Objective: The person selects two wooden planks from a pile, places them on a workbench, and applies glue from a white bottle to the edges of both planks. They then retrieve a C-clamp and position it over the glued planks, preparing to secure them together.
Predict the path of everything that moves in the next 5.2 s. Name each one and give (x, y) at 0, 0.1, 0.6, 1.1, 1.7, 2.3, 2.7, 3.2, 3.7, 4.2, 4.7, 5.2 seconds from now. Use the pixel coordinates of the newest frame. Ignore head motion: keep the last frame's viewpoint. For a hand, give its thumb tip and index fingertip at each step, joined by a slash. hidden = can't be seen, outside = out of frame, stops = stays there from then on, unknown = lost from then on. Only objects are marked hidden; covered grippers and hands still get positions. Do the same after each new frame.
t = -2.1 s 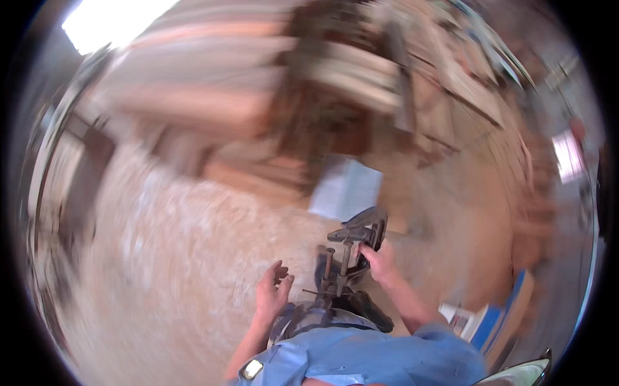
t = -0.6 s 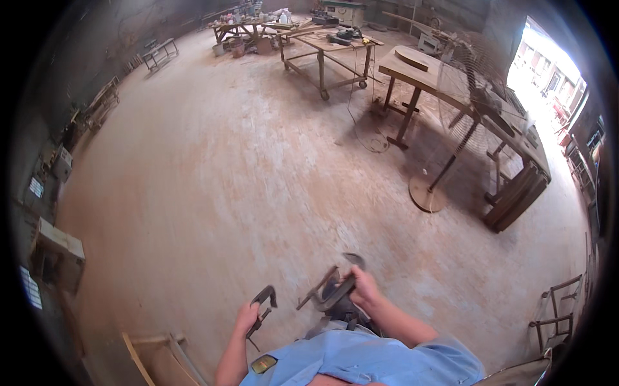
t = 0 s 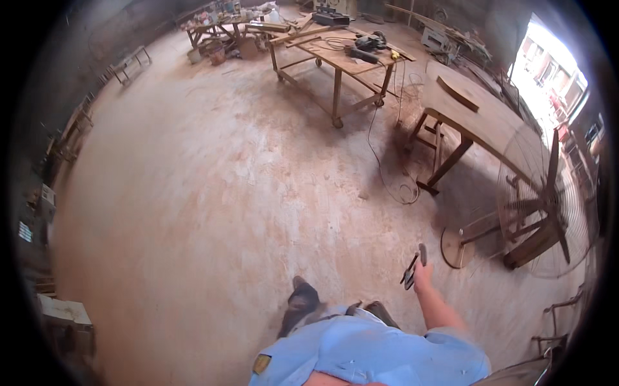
large dark C-clamp: (417, 265) (401, 258) (343, 182) (319, 66) (305, 25) (244, 28) (235, 30) (240, 32) stops
smaller blue-gray C-clamp: (274, 293) (260, 248) (234, 117) (294, 56) (311, 46) stops
left hand: (275, 355)/(274, 358) (257, 324)/(256, 329) (230, 126)/(231, 128) (290, 59)/(290, 59) (299, 41)/(302, 42) (241, 30)/(243, 31) stops
right hand: (418, 261)/(417, 264) (402, 250)/(404, 253) (342, 174)/(345, 179) (327, 63)/(323, 66) (313, 21)/(310, 23) (247, 27)/(250, 27) (234, 40)/(234, 42) (233, 42)/(236, 42) (236, 40)/(237, 43) (228, 37)/(230, 36) (235, 42)/(237, 43) (229, 42)/(233, 44)

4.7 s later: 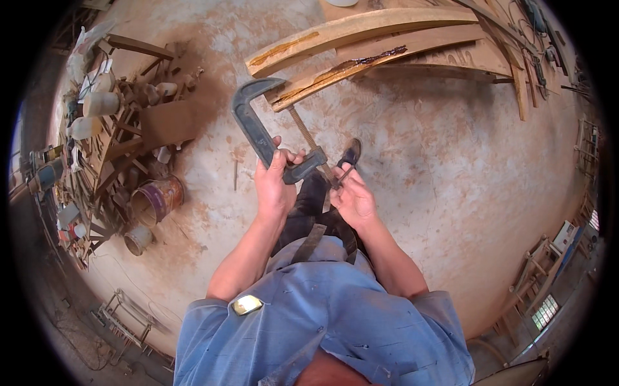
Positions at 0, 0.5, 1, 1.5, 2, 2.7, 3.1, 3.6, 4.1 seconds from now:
right hand: (350, 177)/(341, 168) (308, 197)/(303, 178) (326, 214)/(309, 203) (362, 177)/(356, 167) (314, 184)/(311, 174) (308, 217)/(306, 201) (335, 183)/(319, 185) (324, 196)/(335, 172) (337, 181)/(326, 182)

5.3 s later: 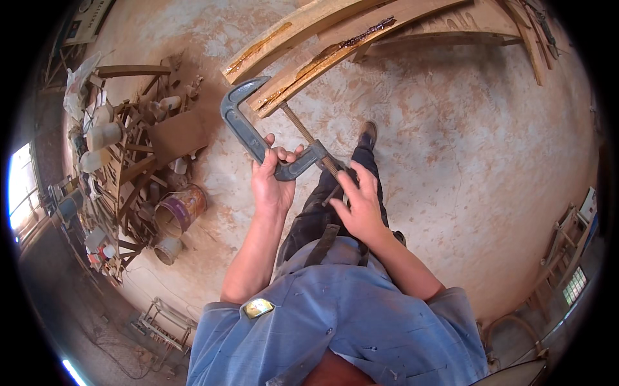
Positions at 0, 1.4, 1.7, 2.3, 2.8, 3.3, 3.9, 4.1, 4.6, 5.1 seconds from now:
large dark C-clamp: (253, 131) (257, 133) (260, 132) (259, 131) (261, 132) (260, 134) (260, 137) (269, 133) (278, 133) (282, 135)
wooden plank with long dark glue streak: (366, 31) (366, 31) (366, 31) (366, 31) (366, 31) (366, 31) (366, 31) (366, 31) (377, 35) (375, 39)
left hand: (268, 148)/(272, 137) (269, 145)/(277, 139) (270, 144)/(278, 138) (270, 142)/(278, 137) (271, 141)/(280, 136) (268, 143)/(277, 138) (265, 146)/(275, 141) (278, 143)/(289, 139) (297, 134)/(302, 147) (301, 137)/(306, 148)
right hand: (335, 197)/(341, 172) (348, 166)/(330, 176) (341, 189)/(338, 175) (354, 158)/(351, 175) (325, 197)/(333, 177) (327, 193)/(343, 191) (334, 196)/(332, 171) (342, 178)/(348, 163) (362, 161)/(359, 169) (370, 157)/(361, 168)

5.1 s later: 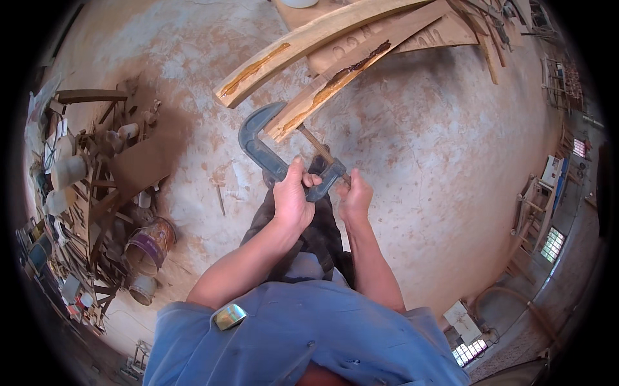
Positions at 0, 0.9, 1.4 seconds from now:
large dark C-clamp: (271, 157) (284, 161) (279, 155)
left hand: (295, 158)/(301, 168) (306, 164)/(310, 174) (302, 160)/(309, 167)

